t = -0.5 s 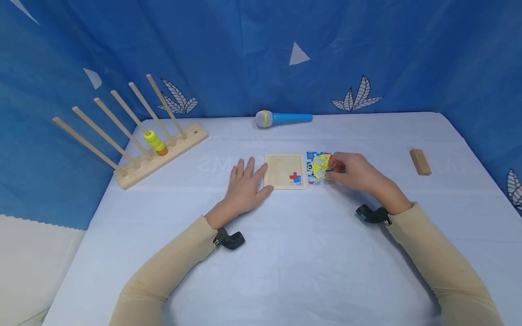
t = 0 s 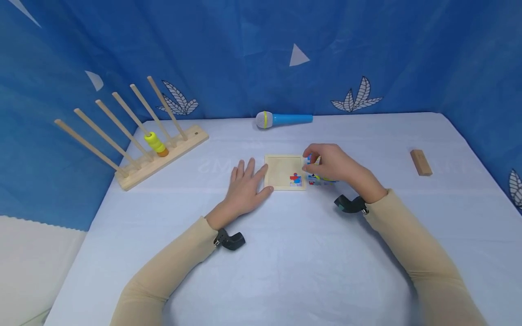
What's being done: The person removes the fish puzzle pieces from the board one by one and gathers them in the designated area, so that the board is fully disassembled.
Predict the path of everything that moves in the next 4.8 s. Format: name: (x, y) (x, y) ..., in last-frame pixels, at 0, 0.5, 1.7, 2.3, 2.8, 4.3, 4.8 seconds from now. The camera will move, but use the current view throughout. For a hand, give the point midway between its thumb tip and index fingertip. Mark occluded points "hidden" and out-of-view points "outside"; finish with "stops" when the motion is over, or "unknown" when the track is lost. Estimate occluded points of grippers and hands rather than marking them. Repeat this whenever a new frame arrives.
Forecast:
red and blue puzzle piece: (296, 179) (296, 179) (297, 178) (297, 177) (295, 176) (343, 176) (342, 176)
right hand: (305, 165) (296, 171) (292, 183) (292, 184) (292, 181) (342, 179) (345, 176)

